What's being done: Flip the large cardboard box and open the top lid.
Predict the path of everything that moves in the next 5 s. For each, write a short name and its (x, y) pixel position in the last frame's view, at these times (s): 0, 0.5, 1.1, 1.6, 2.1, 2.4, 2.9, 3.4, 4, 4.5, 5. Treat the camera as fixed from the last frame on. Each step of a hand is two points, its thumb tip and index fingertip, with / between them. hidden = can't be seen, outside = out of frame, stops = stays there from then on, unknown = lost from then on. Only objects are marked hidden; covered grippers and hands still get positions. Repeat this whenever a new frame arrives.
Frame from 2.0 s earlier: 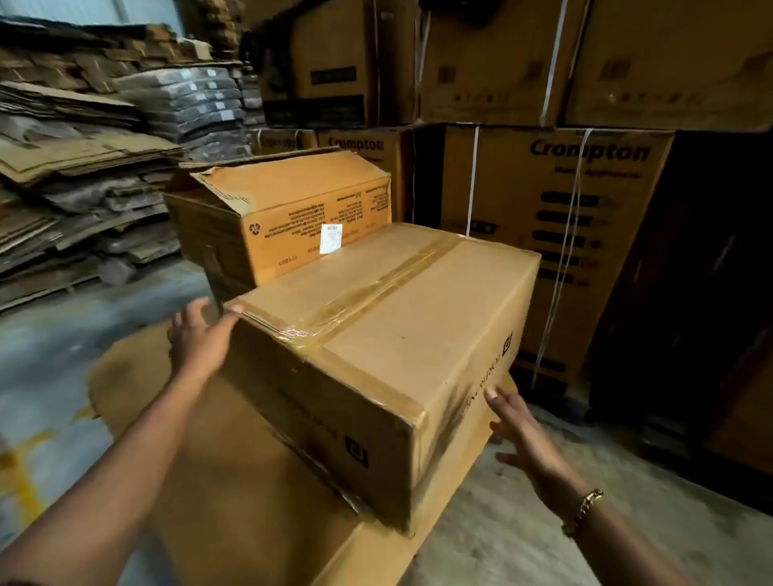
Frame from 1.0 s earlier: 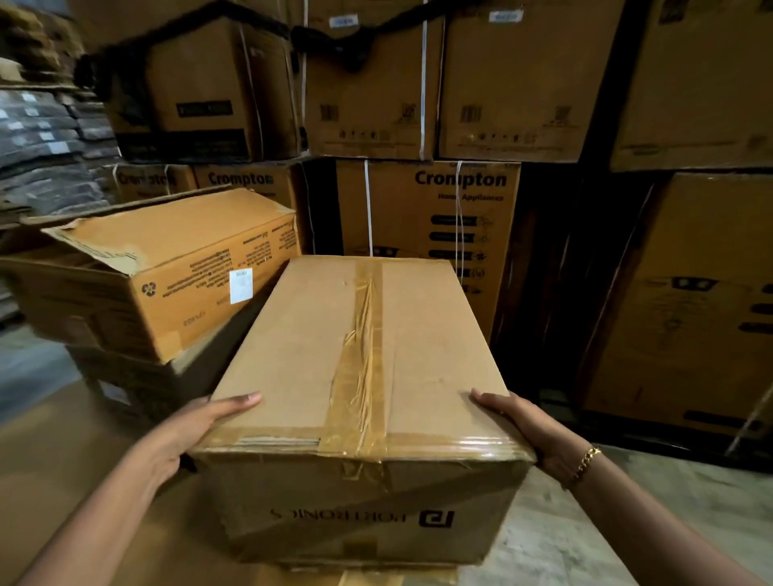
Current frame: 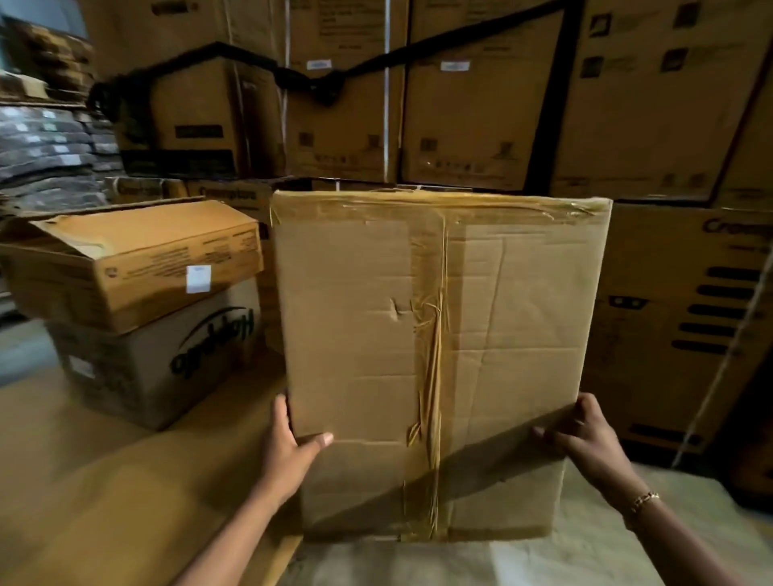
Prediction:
large brown cardboard box: (432, 362) (452, 431) (454, 427) (456, 449) (454, 508) (452, 512) (548, 495) outside outside outside outside
left hand: (330, 441)/(298, 395) (338, 502)/(316, 471) (374, 310)/(363, 329) (316, 520)/(310, 461) (343, 449)/(346, 463) (375, 480)/(333, 468) (458, 480)/(430, 458) (704, 546)/(646, 525) outside/(647, 553) outside outside
right hand: (536, 433)/(557, 402) (593, 561)/(585, 529) (594, 337)/(618, 364) (617, 562)/(616, 552) (619, 536)/(613, 541) (559, 554)/(582, 557) (687, 538)/(700, 534) outside outside outside outside

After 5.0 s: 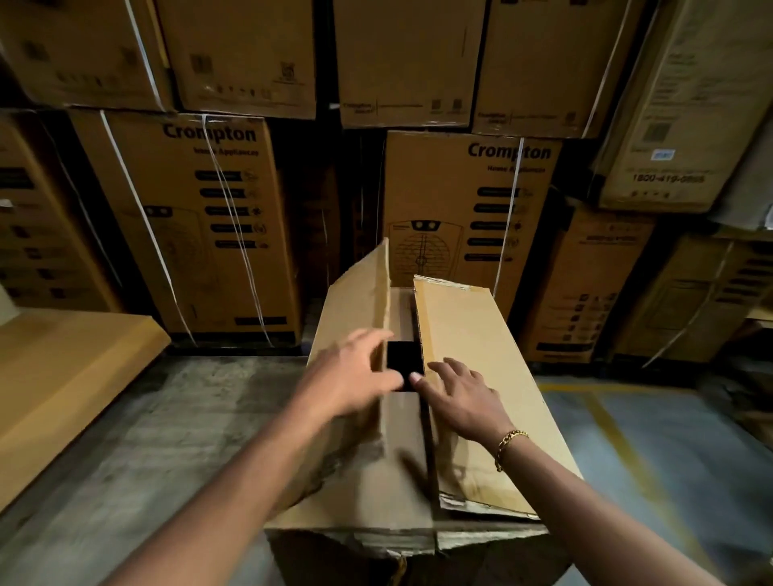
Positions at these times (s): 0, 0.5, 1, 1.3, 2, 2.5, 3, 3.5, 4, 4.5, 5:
large brown cardboard box: (417, 423) (394, 434) (423, 434) (423, 436) (420, 457) (406, 472) (402, 447) (421, 440) (419, 402) (409, 369) (407, 376)
left hand: (400, 377)/(393, 330) (269, 419)/(248, 399) (308, 416)/(280, 405) (309, 416)/(277, 401) (310, 331)/(320, 369) outside/(327, 535) (340, 583)/(313, 539) (395, 414)/(383, 387) (375, 333)/(358, 303) (376, 297)/(365, 269) (375, 298)/(360, 289)
right hand: (415, 378)/(430, 363) (422, 427)/(419, 383) (643, 350)/(628, 338) (541, 437)/(558, 457) (527, 345)/(550, 380) outside/(517, 544) (509, 568)/(525, 548) (447, 415)/(453, 388) (447, 320)/(467, 305) (438, 291)/(446, 272) (435, 300)/(452, 295)

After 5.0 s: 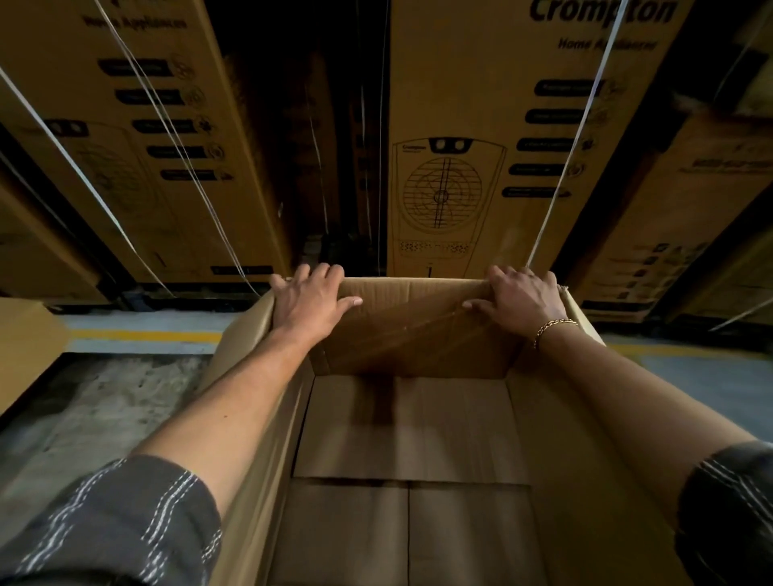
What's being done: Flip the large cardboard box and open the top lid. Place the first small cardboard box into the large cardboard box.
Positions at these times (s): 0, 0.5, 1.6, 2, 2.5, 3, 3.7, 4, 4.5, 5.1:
large brown cardboard box: (411, 435) (414, 448) outside outside stops
left hand: (360, 296)/(336, 277) (308, 366)/(277, 297) outside outside unknown
right hand: (463, 300)/(492, 286) (553, 374)/(581, 307) outside outside unknown

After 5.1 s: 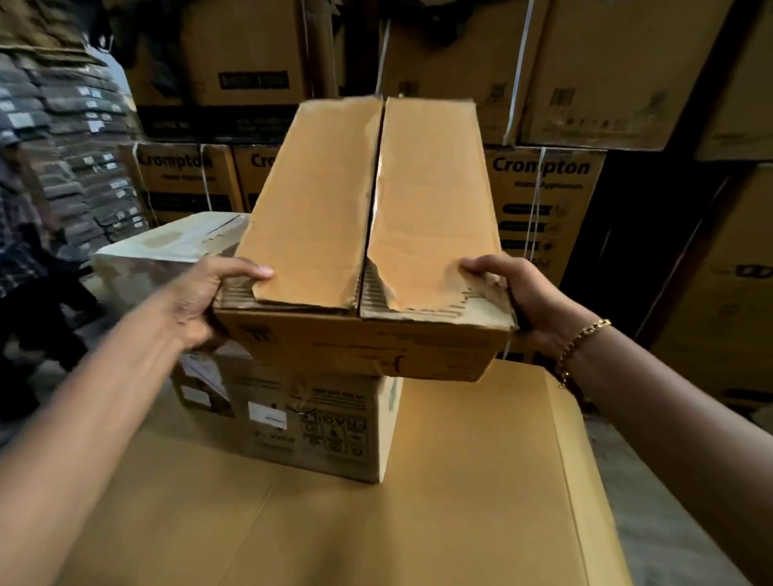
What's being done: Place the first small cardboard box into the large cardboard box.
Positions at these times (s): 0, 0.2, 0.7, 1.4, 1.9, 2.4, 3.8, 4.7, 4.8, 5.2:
small orange cardboard box: (368, 242) (457, 225) outside outside outside outside outside outside outside outside
left hand: (277, 280)/(287, 275) (405, 275)/(381, 275) outside outside outside outside outside outside outside outside
right hand: (463, 267)/(455, 278) (583, 293)/(573, 274) outside outside outside outside outside outside outside outside

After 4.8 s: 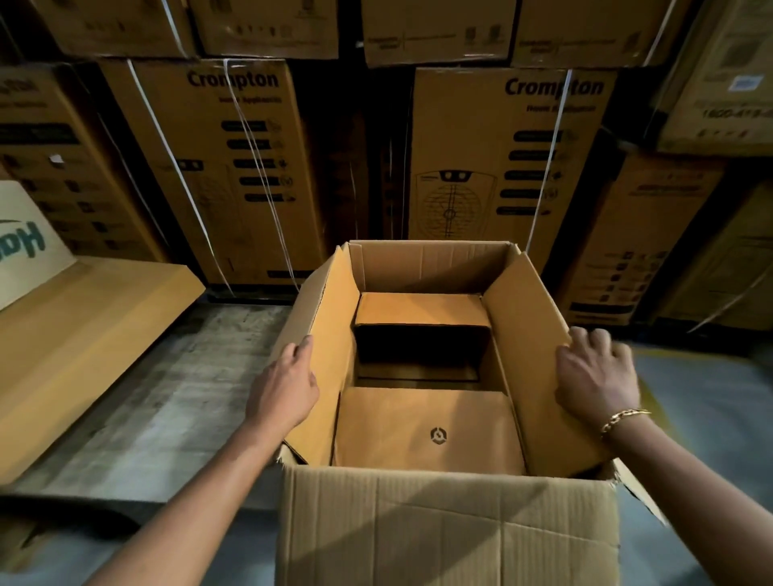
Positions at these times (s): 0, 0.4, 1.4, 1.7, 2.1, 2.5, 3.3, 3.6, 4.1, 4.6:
small orange cardboard box: (429, 377) (429, 378) (438, 375) (439, 371) (433, 370) (432, 373) (429, 359) (432, 358) (434, 363) (436, 354)
left hand: (308, 371)/(301, 333) (318, 387)/(327, 342) (394, 457)/(377, 472) (417, 455)/(387, 454) (379, 390)/(339, 382) (357, 321)/(347, 284) (357, 292)/(353, 253) (379, 285)/(364, 252) (375, 312)/(349, 278) (370, 392)/(330, 343)
right hand: (564, 371)/(563, 354) (484, 408)/(492, 398) (485, 443)/(500, 422) (485, 452)/(501, 440) (488, 418)/(503, 384) (445, 353)/(461, 320) (457, 276)/(465, 242) (455, 281)/(463, 254) (444, 366)/(460, 380) (483, 414)/(513, 448)

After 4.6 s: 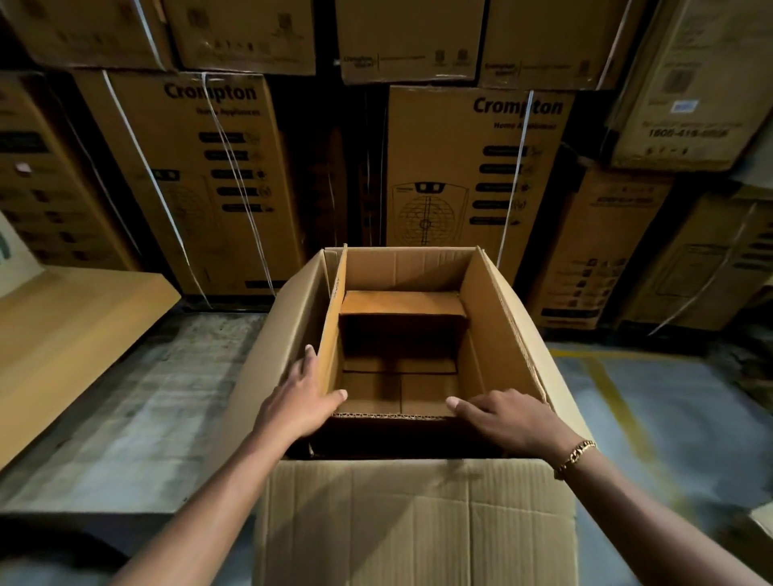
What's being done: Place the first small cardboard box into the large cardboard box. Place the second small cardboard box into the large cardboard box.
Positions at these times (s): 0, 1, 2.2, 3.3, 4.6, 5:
left hand: (345, 387)/(306, 341) (349, 330)/(323, 308) (349, 271)/(339, 255) (335, 271)/(314, 247) outside outside
right hand: (448, 400)/(478, 432) (437, 327)/(444, 306) (442, 246)/(454, 239) (468, 278)/(483, 249) outside outside

